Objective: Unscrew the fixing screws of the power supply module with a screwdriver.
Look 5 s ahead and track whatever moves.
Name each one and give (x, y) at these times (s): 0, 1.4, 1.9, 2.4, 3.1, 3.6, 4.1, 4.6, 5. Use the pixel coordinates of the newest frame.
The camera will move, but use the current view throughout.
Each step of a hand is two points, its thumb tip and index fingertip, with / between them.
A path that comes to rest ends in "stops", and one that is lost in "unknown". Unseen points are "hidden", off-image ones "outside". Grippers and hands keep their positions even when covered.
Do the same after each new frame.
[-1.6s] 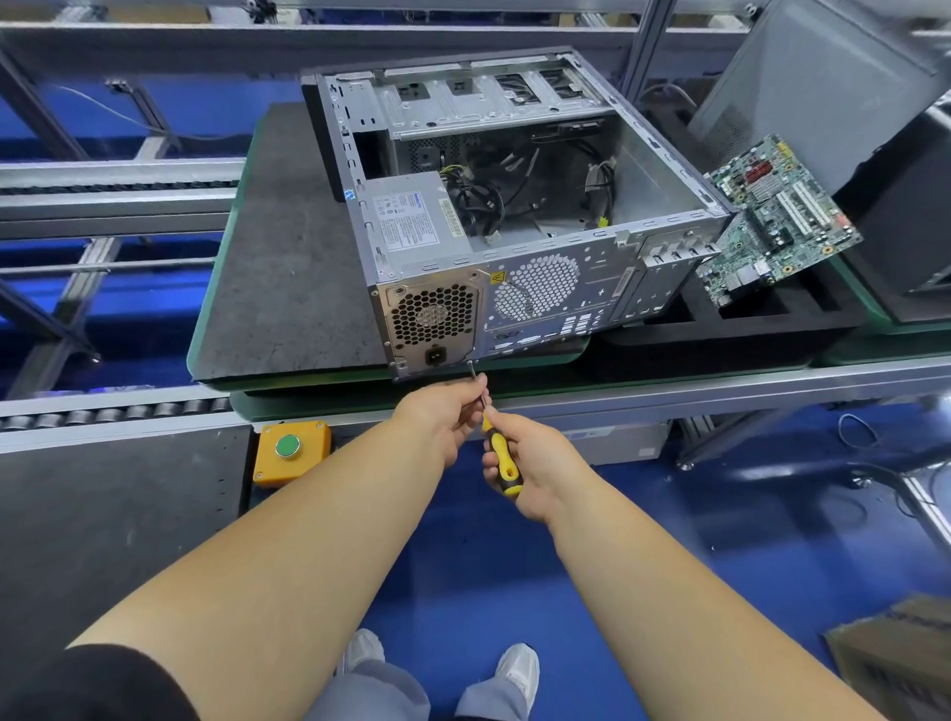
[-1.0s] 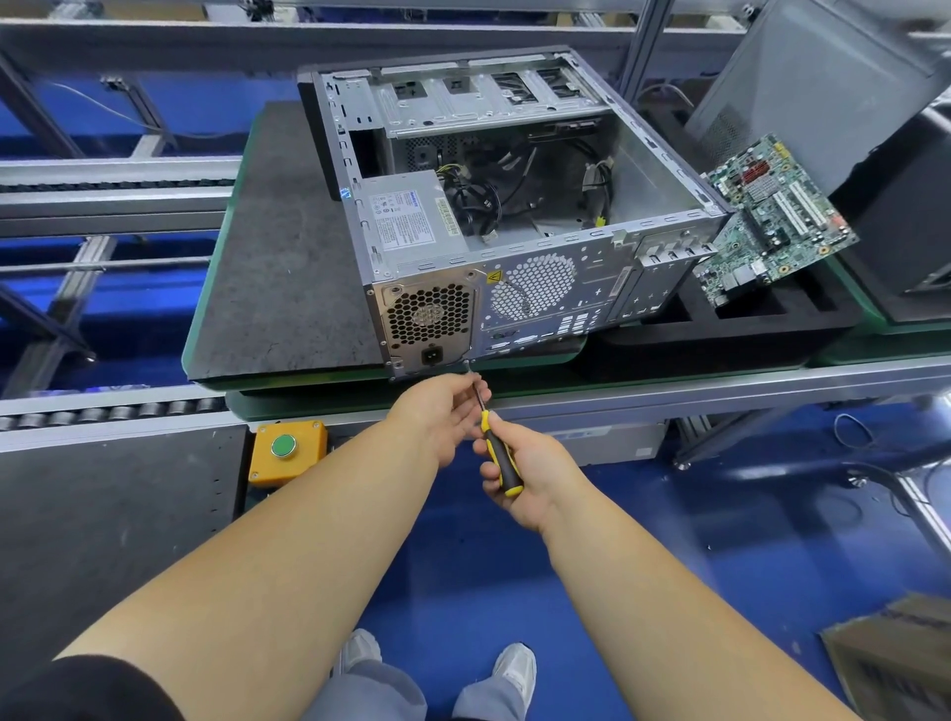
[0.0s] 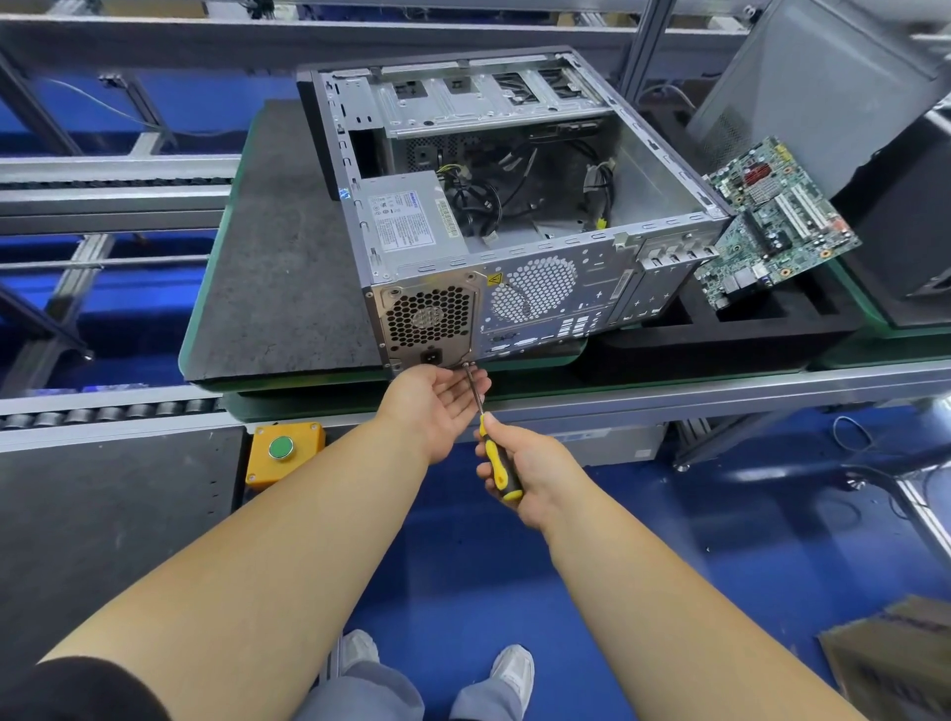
left hand: (453, 383)/(478, 373) (466, 371)/(478, 372) (461, 374)/(476, 373) (464, 371)/(475, 372) (466, 371)/(477, 371) (460, 380)/(479, 373) (459, 379)/(479, 372) (464, 367)/(482, 369) (470, 369)/(486, 371)
right hand: (479, 417)/(469, 441) (492, 417)/(470, 436) (482, 419)/(475, 437) (487, 426)/(476, 445) (482, 423)/(480, 437) (475, 424)/(475, 444) (488, 421)/(467, 447) (477, 420)/(485, 439) (484, 430)/(489, 445)

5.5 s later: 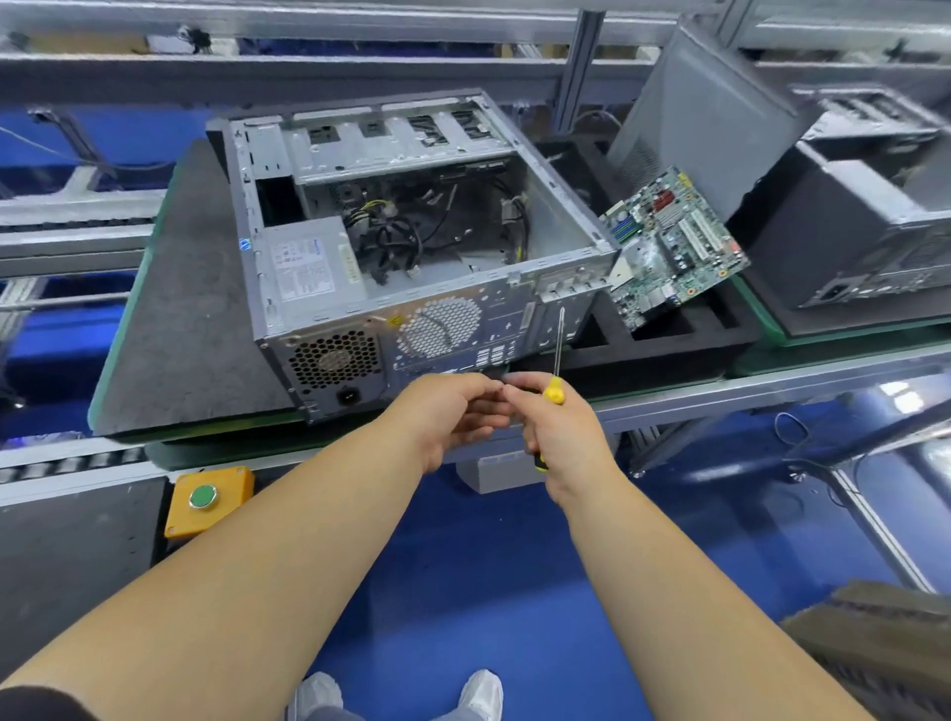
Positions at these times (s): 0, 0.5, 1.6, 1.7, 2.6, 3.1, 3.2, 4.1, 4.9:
yellow and black screwdriver: (554, 394) (745, 296) (639, 209) (631, 213) (589, 187) (533, 185) (516, 180) (449, 163) (503, 219)
open metal computer case: (416, 250) (416, 250) (416, 250) (416, 250) (420, 244) (365, 234) (353, 232) (311, 211) (308, 198)
left hand: (496, 386)/(506, 398) (639, 298)/(659, 315) (524, 179)/(550, 183) (524, 183)/(549, 185) (429, 247)/(413, 234) (351, 231)/(346, 229) (334, 224)/(334, 226) (203, 181)/(227, 161) (198, 194)/(224, 175)
right hand: (506, 389)/(504, 386) (655, 301)/(650, 296) (602, 233)/(597, 235) (596, 237)/(588, 239) (551, 201)/(553, 222) (499, 201)/(519, 216) (484, 197)/(505, 214) (435, 171)/(467, 164) (501, 204)/(508, 228)

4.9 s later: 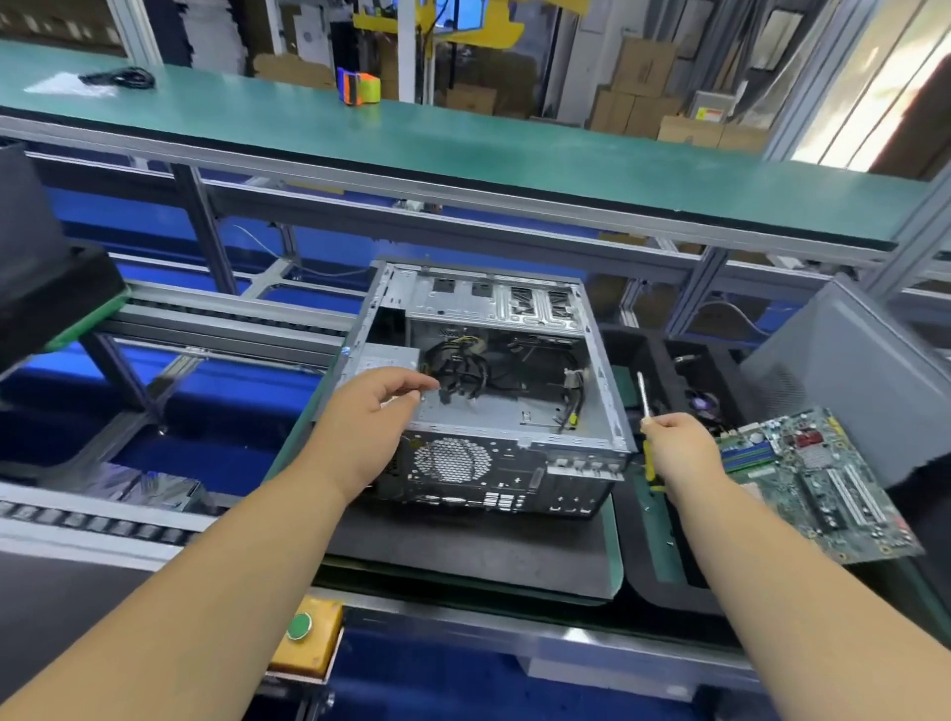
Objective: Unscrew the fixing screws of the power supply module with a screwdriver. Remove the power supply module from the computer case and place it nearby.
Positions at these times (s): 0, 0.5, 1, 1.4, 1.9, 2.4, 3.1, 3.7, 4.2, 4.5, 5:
yellow and black screwdriver: (649, 446) (625, 501) (611, 509) (611, 509) hidden hidden hidden hidden hidden hidden hidden
left hand: (411, 391)/(436, 383) (508, 404)/(537, 398) (549, 407)/(572, 399) (523, 389)/(548, 377) (359, 370)/(371, 344) (368, 388)/(345, 350) (366, 388)/(341, 345) (362, 447)/(358, 355) (352, 437)/(358, 352) (373, 448)/(358, 354) (353, 376)/(343, 329)
right hand: (644, 421)/(650, 449) (609, 473)/(608, 477) (620, 493)/(612, 492) (638, 390)/(630, 390) (484, 356)/(477, 356) (377, 383)/(413, 381) (381, 379)/(400, 390) (368, 389)/(401, 343) (379, 385)/(403, 338) stops

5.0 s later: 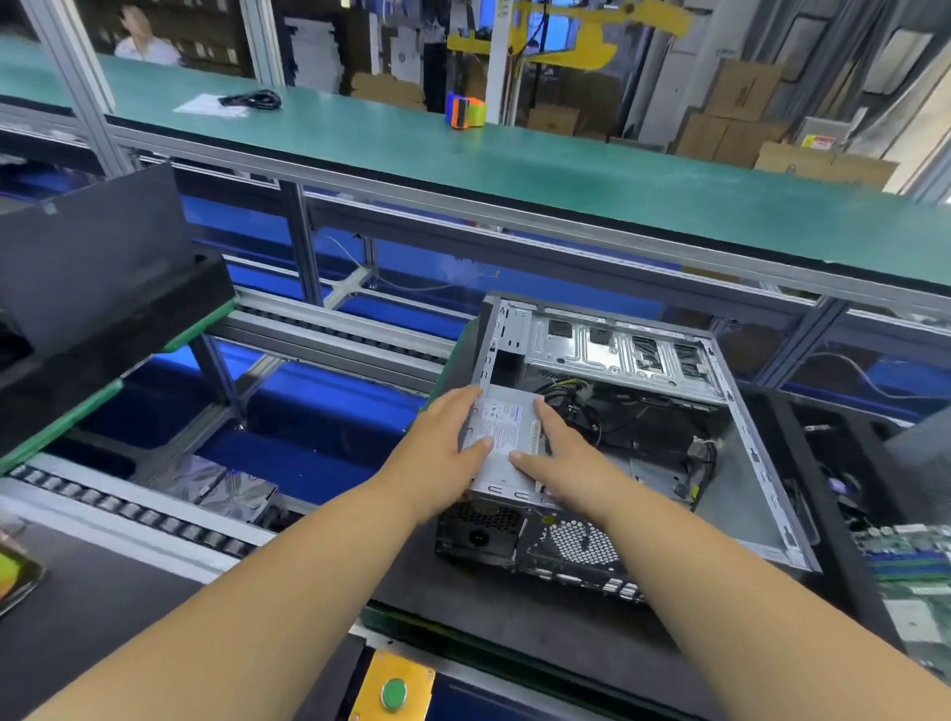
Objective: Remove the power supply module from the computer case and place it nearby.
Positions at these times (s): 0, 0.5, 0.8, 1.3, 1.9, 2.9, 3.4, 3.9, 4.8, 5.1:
left hand: (488, 436)/(477, 381) (496, 411)/(476, 366) (513, 417)/(482, 362) (518, 418)/(469, 375) (510, 409)/(465, 396) (515, 420)/(477, 414) (497, 411)/(470, 413) (493, 406)/(469, 410) stops
right hand: (508, 450)/(536, 394) (512, 440)/(530, 414) (513, 441)/(538, 417) (519, 435)/(539, 415) (514, 427)/(520, 410) (524, 460)/(541, 404) (507, 476)/(541, 378) (537, 501)/(533, 376) (525, 498)/(512, 398) (525, 497)/(509, 395)

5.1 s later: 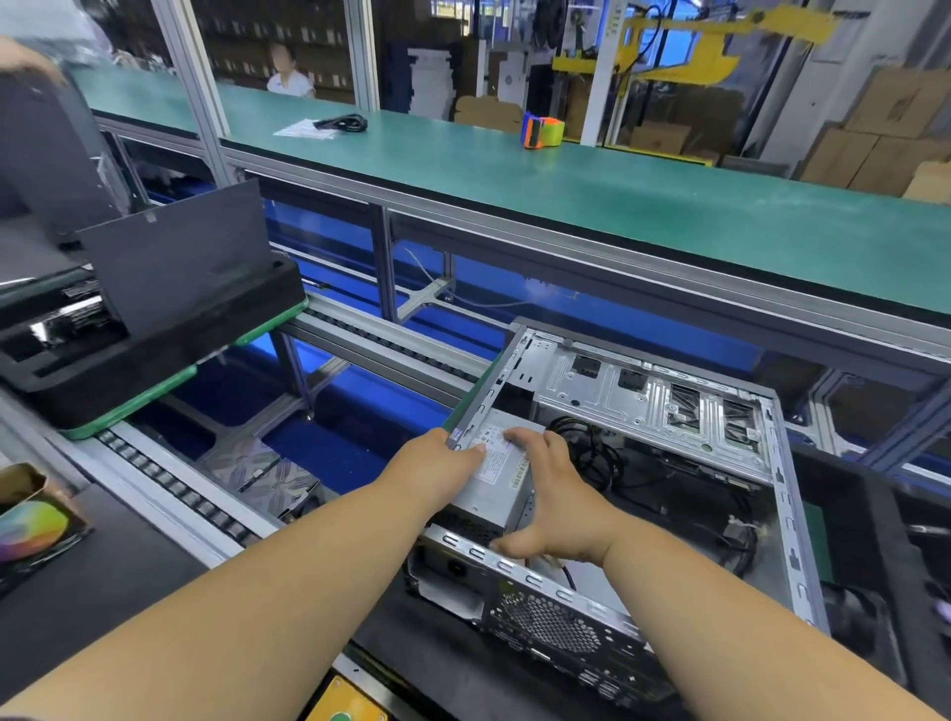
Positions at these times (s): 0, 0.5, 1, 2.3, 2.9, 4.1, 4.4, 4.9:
gray power supply with cables: (492, 473) (487, 474) (472, 483) (502, 488) (511, 487) (530, 488) (548, 468) (605, 430)
left hand: (480, 441)/(461, 442) (480, 445)/(459, 444) (476, 436)/(456, 466) (517, 449)/(472, 449) (487, 461)/(483, 455) (491, 444)/(500, 443) (555, 483)/(515, 418) (622, 471)/(577, 358)
right hand: (492, 552)/(500, 434) (473, 494)/(494, 436) (479, 449)/(483, 385) (498, 493)/(528, 417) (502, 490)/(531, 418) (565, 499)/(527, 424) (581, 501)/(550, 412) (627, 475)/(608, 358)

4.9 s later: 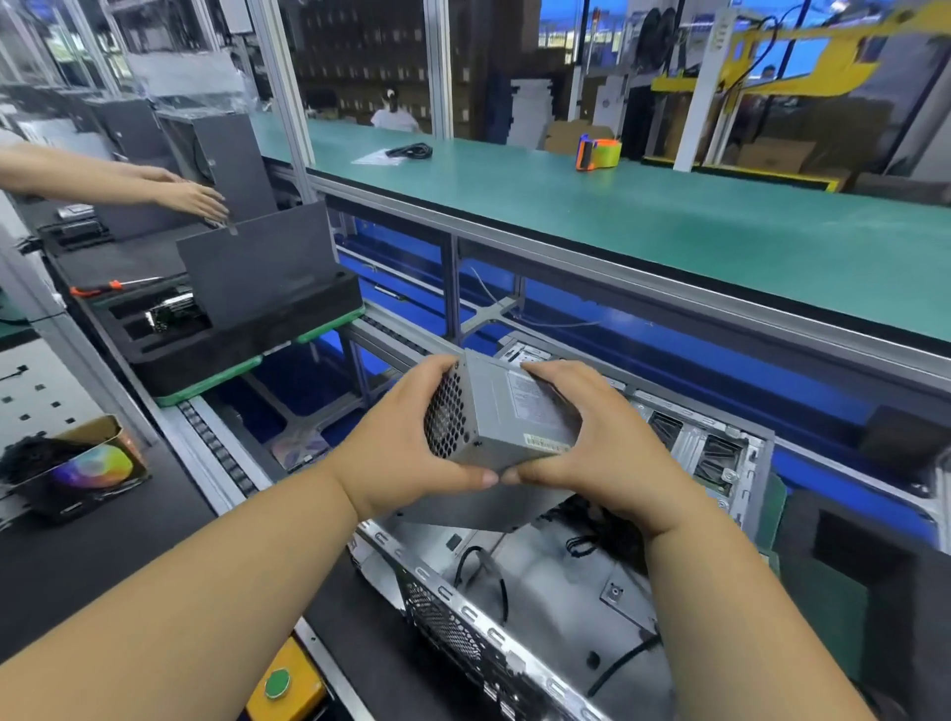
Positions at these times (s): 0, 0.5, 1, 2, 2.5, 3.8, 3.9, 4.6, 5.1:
gray power supply with cables: (493, 436) (442, 416) (394, 377) (329, 359) (306, 352) (379, 367) (406, 376) (493, 366) (415, 383)
left hand: (496, 476)/(479, 364) (405, 388)/(397, 343) (349, 342)/(378, 321) (288, 323)/(328, 304) (264, 316)/(303, 298) (337, 327)/(361, 300) (368, 336)/(384, 318) (437, 313)/(465, 301) (366, 346)/(408, 316)
right hand: (504, 481)/(516, 368) (604, 466)/(577, 421) (575, 516)/(578, 461) (502, 560)/(561, 499) (535, 524)/(572, 514) (791, 513)/(793, 520) (835, 523)/(838, 545) (838, 610)/(850, 616) (711, 479)/(670, 474)

